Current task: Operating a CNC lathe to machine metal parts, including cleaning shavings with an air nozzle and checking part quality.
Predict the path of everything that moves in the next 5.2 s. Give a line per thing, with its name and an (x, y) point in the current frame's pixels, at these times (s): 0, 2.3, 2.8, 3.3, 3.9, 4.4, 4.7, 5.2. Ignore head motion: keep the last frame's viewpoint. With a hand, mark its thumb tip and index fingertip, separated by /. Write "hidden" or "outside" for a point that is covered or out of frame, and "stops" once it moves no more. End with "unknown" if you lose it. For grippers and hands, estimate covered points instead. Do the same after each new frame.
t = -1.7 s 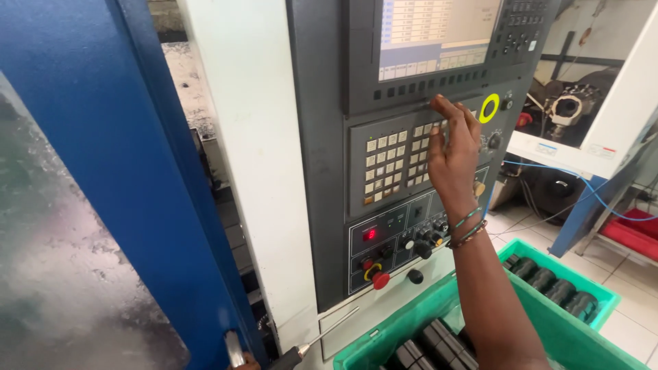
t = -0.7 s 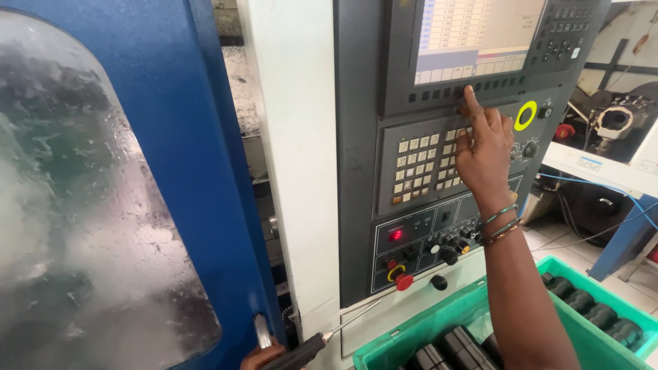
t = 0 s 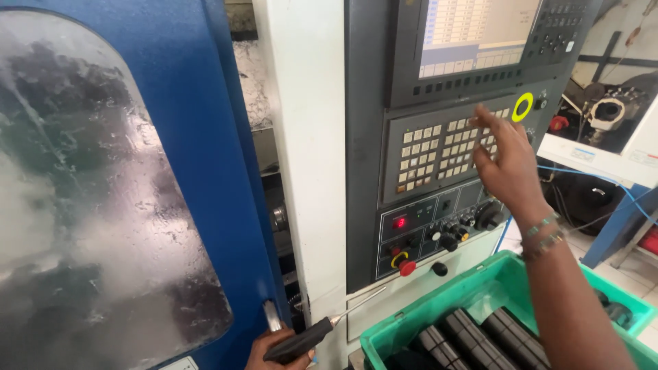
black air gun with long nozzle: (304, 339) hidden outside outside outside outside outside outside
blue sliding lathe door with window: (118, 195) hidden outside outside outside outside outside outside
black metal ring: hidden (466, 344) hidden hidden (200, 325) (146, 234) (125, 226) (123, 232)
right hand: (480, 149)/(482, 104) (459, 350)/(480, 341) (466, 352)/(467, 331) (343, 339)/(326, 308) (208, 314)/(196, 313) (162, 219)/(138, 237) (143, 211)/(118, 233) (141, 218)/(115, 237)

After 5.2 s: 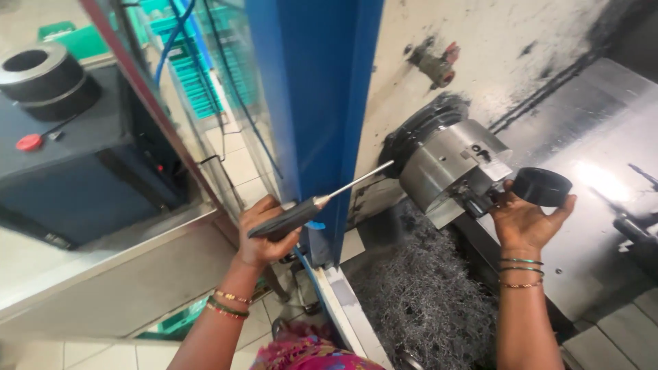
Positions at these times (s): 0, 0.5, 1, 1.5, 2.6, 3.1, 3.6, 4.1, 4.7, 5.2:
black air gun with long nozzle: (291, 218) (294, 255) (402, 286) (444, 306) (453, 221) (469, 234) (441, 208) (457, 265) (397, 273) (267, 233)
blue sliding lathe door with window: (283, 108) (293, 91) (279, 98) stops
black metal ring: (542, 187) (557, 182) (566, 200) (570, 312) (548, 336) (539, 334) (532, 334) (533, 336) (517, 291) (501, 234)
black metal ring with shiny bore: (479, 201) (492, 198) (498, 219) (498, 321) (487, 344) (483, 345) (481, 345) (481, 347) (480, 307) (483, 258)
left hand: (300, 227)/(294, 218) (308, 266)/(297, 246) (379, 334)/(394, 301) (449, 313)/(440, 293) (463, 247)/(440, 235) (469, 262)/(452, 239) (450, 226)/(431, 229) (449, 289)/(439, 259) (387, 292)/(380, 290) (279, 252)/(274, 236)
right hand: (578, 198)/(529, 182) (596, 192)/(544, 173) (606, 213)/(553, 191) (616, 334)/(560, 296) (595, 358)/(548, 320) (586, 354)/(538, 317) (578, 356)/(530, 321) (578, 357)/(530, 323) (555, 299)/(515, 281) (508, 246)/(507, 225)

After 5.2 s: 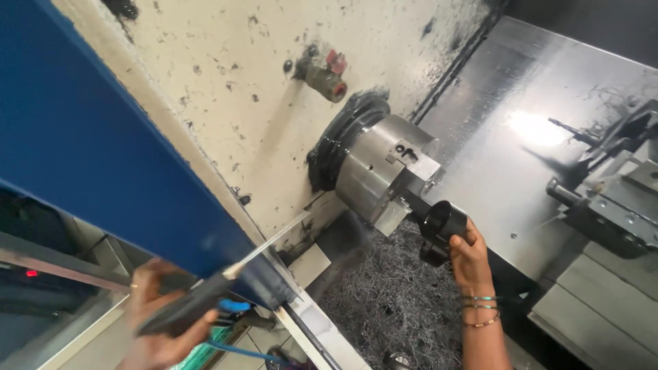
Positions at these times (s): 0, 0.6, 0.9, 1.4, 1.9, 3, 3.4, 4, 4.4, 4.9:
black air gun with long nozzle: (193, 303) (201, 316) (201, 318) (198, 318) (203, 313) (200, 321) stops
black metal ring: (444, 223) (434, 206) (429, 202) (424, 197) (424, 197) (425, 199) stops
left hand: (213, 320)/(204, 303) (223, 313)/(221, 292) (221, 316)/(221, 293) (219, 318)/(218, 294) (217, 312)/(213, 294) (223, 318)/(215, 302) stops
right hand: (453, 235)/(448, 211) (439, 220)/(446, 199) (431, 214)/(444, 196) stops

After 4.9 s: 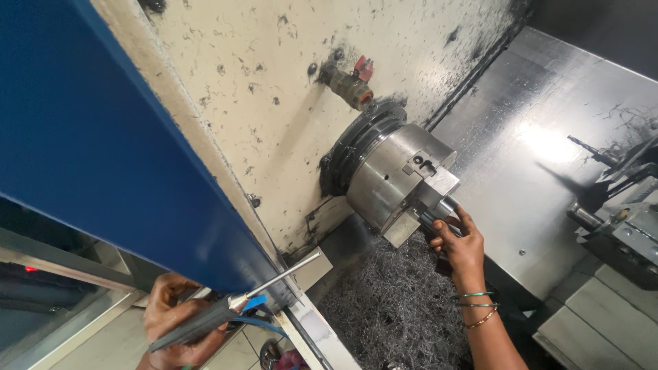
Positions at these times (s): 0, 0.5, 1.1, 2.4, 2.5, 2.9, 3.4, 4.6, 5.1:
black air gun with long nozzle: (202, 322) (210, 306) (237, 264) (269, 258) (282, 278) outside outside outside outside
blue sliding lathe door with window: (87, 185) (87, 185) (172, 166) (175, 126) (186, 135) (308, 204) (356, 315) stops
black metal ring: (440, 214) (443, 209) (393, 230) (393, 230) (393, 230) hidden hidden hidden hidden
black metal ring with shiny bore: (444, 265) outside outside hidden hidden hidden hidden outside outside
left hand: (220, 317)/(215, 301) (228, 305)/(223, 290) (244, 287)/(238, 264) (274, 287)/(271, 255) (286, 312)/(284, 276) outside outside outside/(234, 345) (252, 368)/(265, 359)
right hand: (434, 222)/(456, 207) (438, 219)/(456, 204) outside outside outside outside outside outside outside

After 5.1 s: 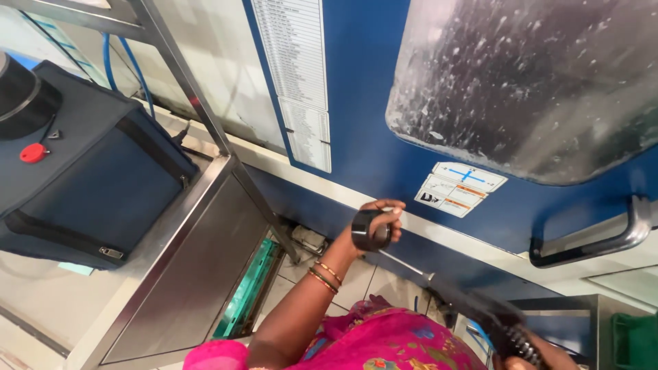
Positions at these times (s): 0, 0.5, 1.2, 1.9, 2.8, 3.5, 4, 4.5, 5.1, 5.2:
black air gun with long nozzle: (485, 313) (480, 308) (481, 304) (439, 288) hidden hidden hidden hidden hidden hidden
black metal ring with shiny bore: (371, 230) (369, 231) (362, 229) (346, 211) (317, 224) (285, 352) outside outside outside outside
left hand: (394, 209)/(398, 204) (398, 211)/(403, 207) (388, 207)/(391, 205) (345, 209)/(348, 204) (331, 229)/(322, 206) outside/(286, 345) outside outside outside outside
right hand: (506, 347)/(504, 328) (498, 338)/(491, 325) (512, 339)/(501, 338) (463, 323)/(456, 311) unknown

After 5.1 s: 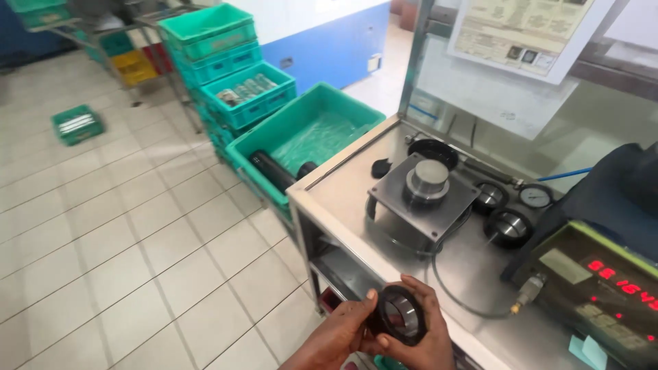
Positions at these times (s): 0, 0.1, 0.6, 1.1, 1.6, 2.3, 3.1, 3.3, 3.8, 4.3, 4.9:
black metal ring with shiny bore: (399, 314) (401, 299) (412, 185) (406, 174) (403, 169) (399, 172) (402, 171) (404, 171) (410, 157) (289, 140) (295, 149)
black abrasive paper scrap: (381, 166) (381, 166) (381, 166) (381, 166) (381, 166) (381, 166) (381, 166) (381, 166) (381, 166) (360, 182) (352, 189)
left hand: (369, 286)/(388, 315) (362, 267)/(374, 294) (367, 183)/(365, 184) (372, 188)/(371, 198) (371, 185)/(371, 195) (372, 183)/(373, 191) (369, 178)/(372, 186) (371, 178)/(373, 186) (361, 178)/(356, 161) (295, 150)/(310, 131) (291, 136)/(302, 141)
right hand: (379, 336)/(405, 277) (385, 319)/(412, 264) (387, 197)/(434, 158) (384, 179)/(426, 150) (380, 169)/(422, 153) (376, 169)/(428, 155) (388, 192)/(411, 148) (376, 192)/(419, 149) (380, 165)/(426, 133) (338, 145)/(341, 148) (337, 165)/(341, 165)

